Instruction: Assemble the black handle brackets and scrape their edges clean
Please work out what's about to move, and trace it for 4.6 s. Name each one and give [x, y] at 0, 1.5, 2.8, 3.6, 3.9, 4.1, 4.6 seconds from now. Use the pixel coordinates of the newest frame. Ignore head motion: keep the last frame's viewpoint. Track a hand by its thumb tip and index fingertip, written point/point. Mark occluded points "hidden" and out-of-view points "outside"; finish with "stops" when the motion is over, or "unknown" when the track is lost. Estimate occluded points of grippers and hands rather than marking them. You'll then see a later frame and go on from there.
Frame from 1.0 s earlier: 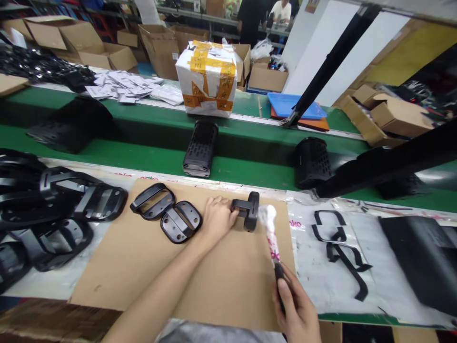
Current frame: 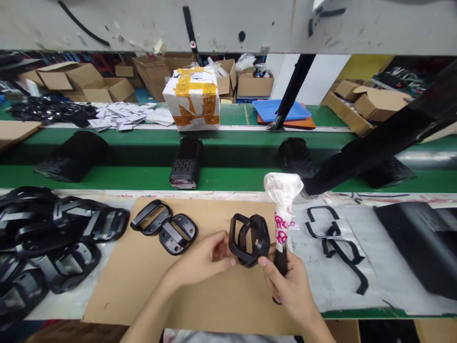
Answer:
hammer with white-wrapped head: [281, 235] [260, 260] [257, 260] [271, 242] [263, 232] [252, 207] [252, 207]
black handle bracket: [250, 239] [241, 215] [241, 217] [230, 224] [225, 227] [221, 229] [234, 233]
left hand: [236, 259]/[231, 253] [227, 215]/[225, 215] [226, 215]/[225, 215] unknown
right hand: [260, 254]/[265, 263] [264, 280]/[261, 264] [260, 273]/[257, 263] [276, 262]/[274, 247] [257, 238]/[252, 223] [232, 225]/[225, 210] [238, 218]/[231, 211]

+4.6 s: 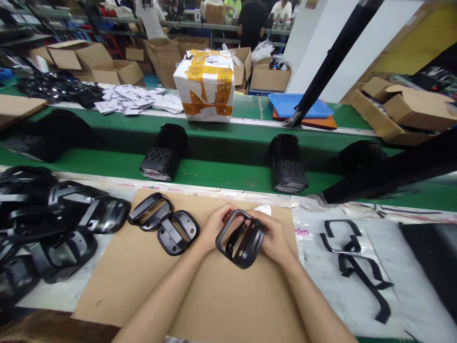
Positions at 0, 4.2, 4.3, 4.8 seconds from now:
black handle bracket: [178, 232] [206, 218] [213, 215] [233, 205]
black U-shaped handle strip: [340, 248] [346, 241] [344, 230] [226, 208]
left hand: [242, 218]/[240, 216] [224, 208]/[219, 200] unknown
right hand: [247, 222]/[240, 214] [341, 238]/[346, 244] [353, 226]/[353, 233] [243, 229]/[234, 227]

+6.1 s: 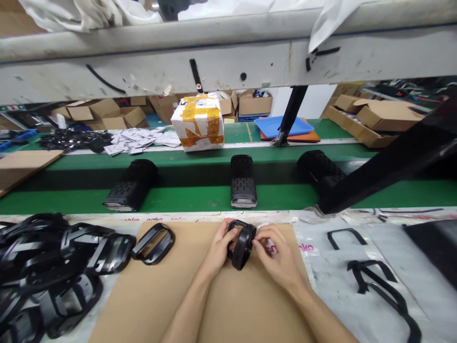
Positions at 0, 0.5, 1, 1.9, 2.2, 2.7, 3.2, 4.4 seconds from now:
hammer with white-wrapped head: [270, 248] [270, 248] [270, 248] [270, 248] [270, 248] [270, 248] [287, 277] [298, 273]
black handle bracket: [241, 244] [249, 254] [256, 266] [262, 255] [262, 261] [243, 240] [240, 238] [244, 233]
left hand: [238, 228]/[238, 226] [244, 231]/[249, 234] [245, 236]/[246, 246] [255, 249]/[247, 260] [252, 250]/[249, 265] [231, 233]/[231, 240] [227, 234]/[224, 242] [229, 235]/[227, 236]
right hand: [256, 240]/[255, 240] [259, 238]/[249, 230] [260, 242]/[250, 238] [274, 242]/[266, 234] [271, 251]/[264, 243] [279, 250]/[276, 230] [292, 290]/[285, 282] [292, 299]/[287, 286]

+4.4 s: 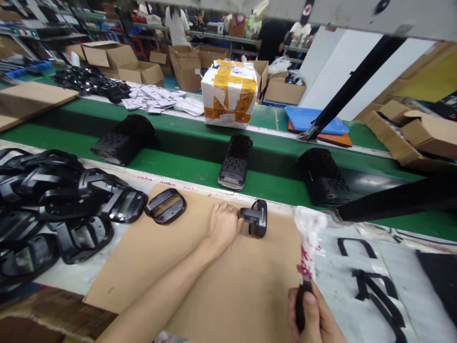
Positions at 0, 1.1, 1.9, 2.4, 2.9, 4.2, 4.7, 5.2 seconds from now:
hammer with white-wrapped head: [306, 267] [317, 261] [297, 256] [295, 246] [297, 263] [276, 270] [277, 268] [289, 269]
black handle bracket: [256, 218] hidden [264, 254] [263, 248] [252, 216] [255, 221] [255, 220] [236, 261]
right hand: [299, 288]/[289, 275] [291, 283]/[297, 274] [280, 262]/[279, 275] [282, 252]/[280, 264] [293, 279]/[285, 261] [279, 291]/[275, 273] [277, 285]/[272, 266] [298, 278]/[290, 262]

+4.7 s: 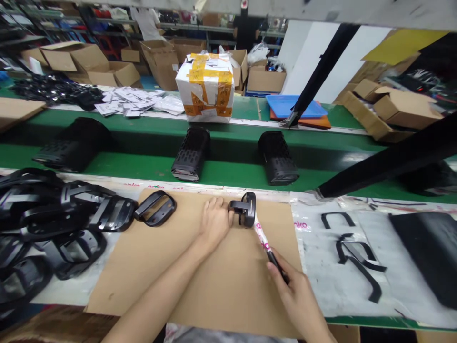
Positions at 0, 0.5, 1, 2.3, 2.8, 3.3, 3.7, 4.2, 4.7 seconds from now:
hammer with white-wrapped head: [268, 250] [276, 247] [282, 255] stops
black handle bracket: [245, 210] [225, 248] [238, 249] [225, 221] outside hidden hidden hidden hidden
black handle bracket: [155, 208] [155, 208] [155, 208] [155, 208] [155, 208] [155, 208] [155, 208] [187, 215] [216, 208]
black U-shaped handle strip: [338, 216] [338, 216] [338, 216] [338, 216] [338, 216] [338, 216] [338, 216] [338, 216] [329, 217]
left hand: [229, 207]/[227, 209] [229, 213]/[231, 229] [236, 216]/[237, 219] [218, 209]/[221, 218] outside [124, 307]/[130, 311] [105, 274]/[119, 264] [182, 204]/[183, 192] [221, 203]/[220, 196]
right hand: [268, 264]/[264, 249] [286, 255]/[278, 242] [250, 226]/[236, 213] [253, 208]/[251, 204] unknown

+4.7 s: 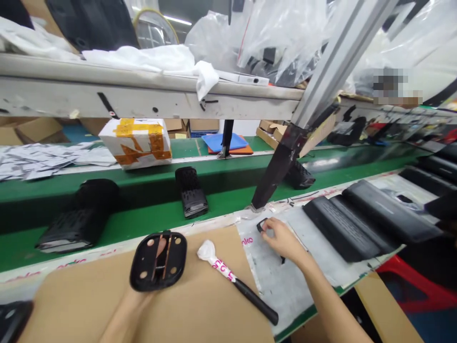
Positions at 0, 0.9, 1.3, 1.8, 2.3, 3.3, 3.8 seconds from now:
black handle bracket: [159, 260] [188, 234] [189, 242] [197, 252] [200, 255] [211, 252] [211, 245]
black U-shaped handle strip: [264, 225] [181, 239] [181, 247] hidden hidden hidden hidden
left hand: [155, 253]/[160, 244] [176, 225]/[179, 225] [182, 227]/[185, 235] [190, 231]/[195, 234] [193, 231]/[198, 236] [193, 232]/[198, 245] [205, 251]/[200, 263]
right hand: [265, 231]/[267, 231] [198, 249]/[185, 247] [193, 259]/[184, 256] [205, 233]/[199, 230] [206, 230]/[202, 236] [209, 228]/[207, 238] [211, 223]/[213, 232]

